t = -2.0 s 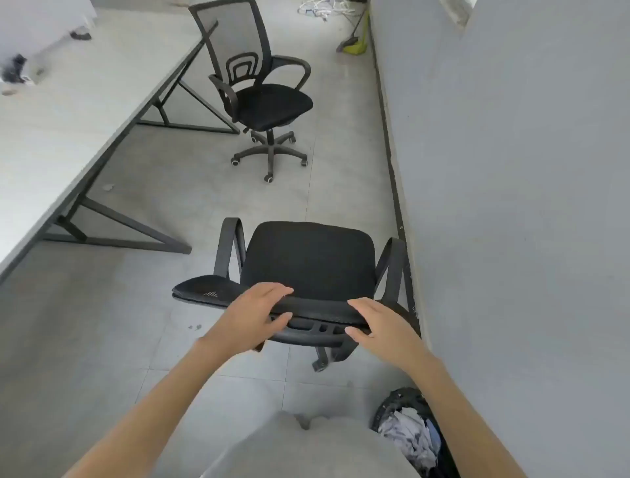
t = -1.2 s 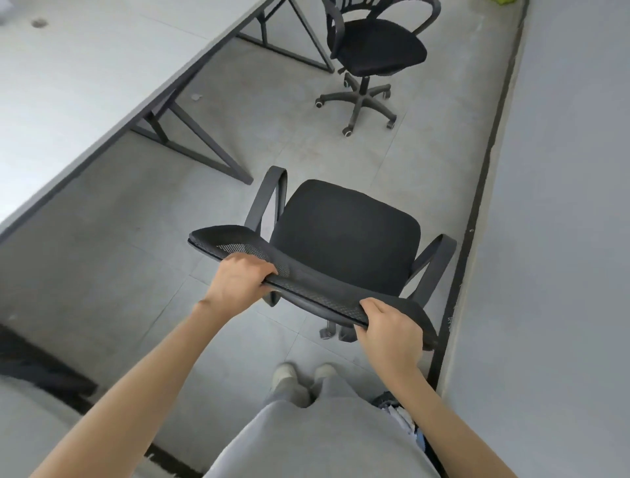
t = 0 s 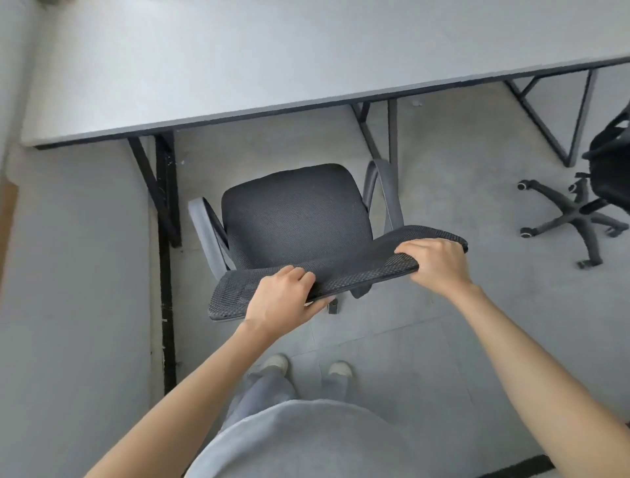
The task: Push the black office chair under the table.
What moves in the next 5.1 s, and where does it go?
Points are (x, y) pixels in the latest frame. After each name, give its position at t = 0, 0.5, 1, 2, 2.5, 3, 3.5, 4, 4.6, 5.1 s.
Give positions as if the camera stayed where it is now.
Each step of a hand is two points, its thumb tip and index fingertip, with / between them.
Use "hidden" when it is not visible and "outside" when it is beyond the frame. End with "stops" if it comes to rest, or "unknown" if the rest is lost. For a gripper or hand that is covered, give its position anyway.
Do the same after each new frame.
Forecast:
black mesh office chair: (305, 241) (265, 203) (223, 180) (262, 176) stops
left hand: (330, 296)/(301, 295) (280, 208)/(255, 220) (211, 143)/(193, 159) (250, 161)/(262, 151) (429, 202)/(443, 209) (572, 254)/(595, 262) outside outside outside outside
right hand: (416, 271)/(399, 256) (342, 177)/(335, 171) (272, 121)/(264, 115) (335, 168)/(327, 157) (413, 336)/(419, 321) outside outside outside outside outside

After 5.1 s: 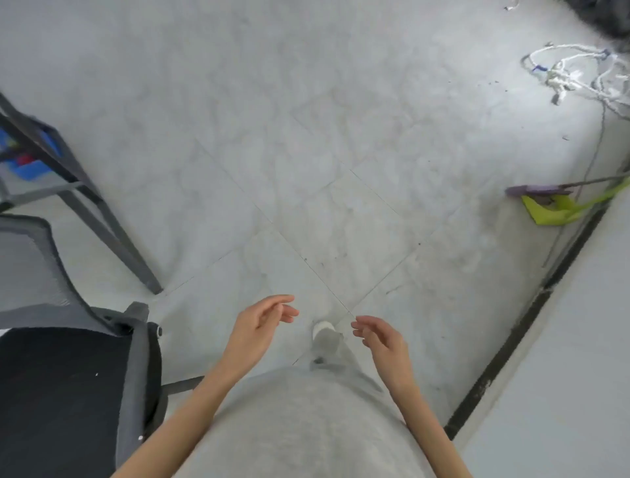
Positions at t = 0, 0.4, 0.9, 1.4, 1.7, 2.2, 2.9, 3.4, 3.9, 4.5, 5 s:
black mesh office chair: (69, 360) (69, 360) (69, 360) (36, 396) (36, 397) (53, 404) (35, 428) (28, 468) outside outside outside
left hand: (277, 308)/(295, 301) (203, 267)/(212, 248) (65, 163)/(60, 147) (1, 205)/outside (50, 224)/outside (46, 265)/(18, 289) (39, 400)/(34, 412) outside outside outside outside
right hand: (367, 334)/(354, 323) (255, 155)/(242, 153) (170, 126)/(159, 127) outside outside outside (16, 300)/outside (29, 401)/outside outside outside outside

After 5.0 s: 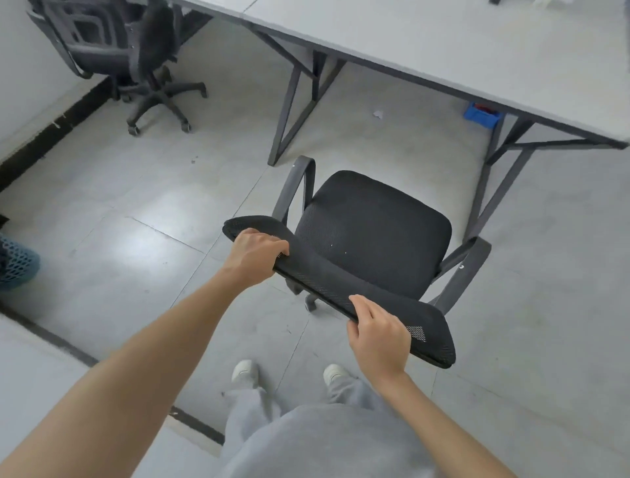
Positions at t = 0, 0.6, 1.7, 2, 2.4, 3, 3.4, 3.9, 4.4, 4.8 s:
black mesh office chair: (362, 254) (368, 241) (417, 184) (423, 180) (424, 176) (408, 163) stops
left hand: (264, 260)/(281, 254) (269, 192)/(284, 190) (374, 89)/(379, 88) (394, 80)/(393, 77) (398, 68)/(401, 72) (393, 136)/(402, 139) (527, 190)/(540, 197) outside outside outside
right hand: (357, 325)/(354, 304) (322, 261)/(322, 262) (408, 137)/(412, 132) (415, 101)/(425, 111) (422, 89)/(433, 106) (418, 192)/(428, 189) (497, 260)/(510, 248) outside outside outside

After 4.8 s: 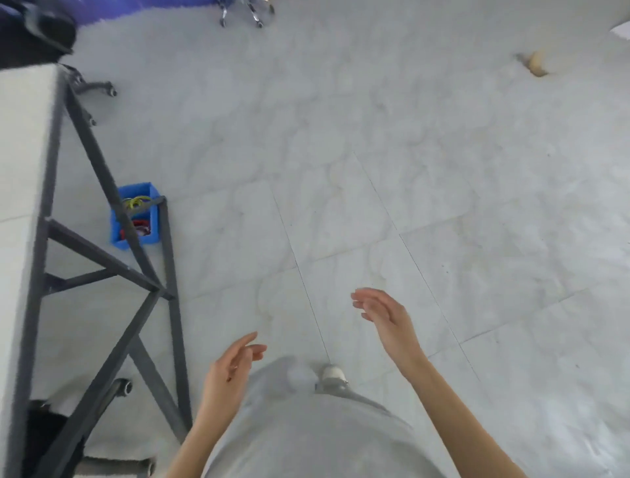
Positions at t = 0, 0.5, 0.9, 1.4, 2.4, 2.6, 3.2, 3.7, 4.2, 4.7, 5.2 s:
black mesh office chair: (39, 35) (39, 35) (39, 35) (39, 35) (39, 35) (39, 35) (39, 35) (39, 35) (12, 22) outside outside
left hand: (249, 349)/(262, 336) (249, 163)/(256, 150) (243, 57)/(248, 50) (204, 29)/(206, 19) outside outside outside outside outside outside outside
right hand: (366, 304)/(353, 296) (333, 159)/(323, 154) (316, 76)/(308, 72) outside outside outside outside outside outside outside outside

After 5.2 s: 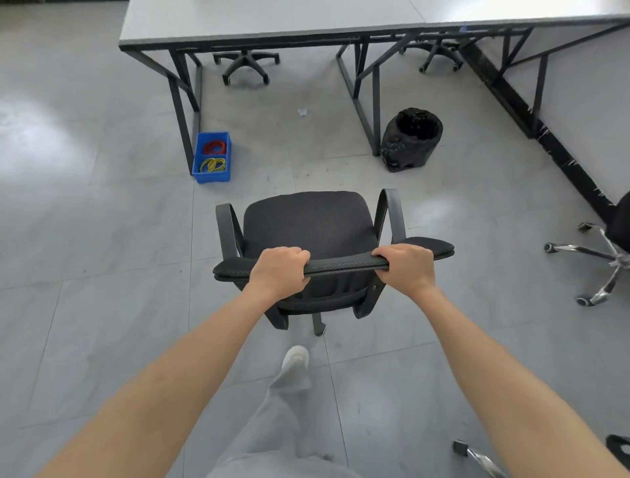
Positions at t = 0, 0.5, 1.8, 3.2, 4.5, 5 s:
black mesh office chair: (315, 248) (326, 195) (346, 100) (383, 106) stops
left hand: (310, 270)/(304, 261) (323, 172)/(318, 167) (327, 36)/(328, 35) (370, 62)/(378, 64) outside outside
right hand: (380, 265)/(376, 261) (378, 166)/(378, 169) (364, 52)/(367, 48) (367, 112)/(376, 111) outside outside

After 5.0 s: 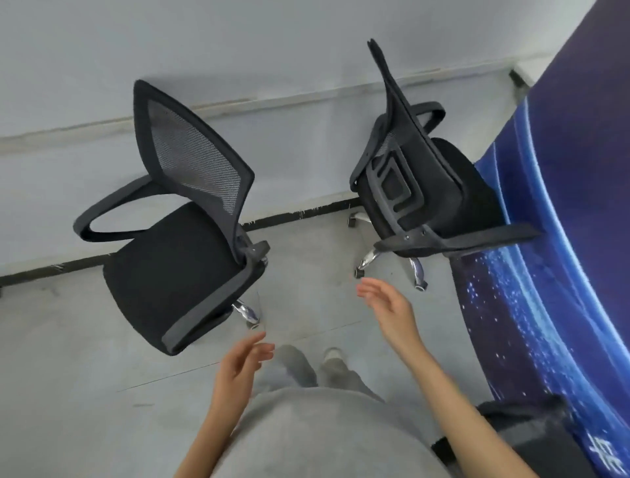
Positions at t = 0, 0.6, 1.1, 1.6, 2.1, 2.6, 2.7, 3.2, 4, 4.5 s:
black mesh office chair with chrome base: (187, 246) (189, 261) (194, 263) (195, 279) (174, 300) (109, 334) (94, 345) (17, 405) outside outside
left hand: (256, 349)/(268, 336) (243, 158)/(215, 154) (233, 177)/(213, 159) (226, 224)/(216, 220) (172, 261)/(165, 258) (46, 339)/(44, 338) (11, 361)/(12, 360) outside outside outside
right hand: (367, 297)/(359, 285) (273, 126)/(257, 121) (203, 115)/(178, 116) (221, 165)/(211, 170) (179, 188)/(175, 191) (56, 231)/(49, 236) (27, 247)/(19, 251) outside outside outside

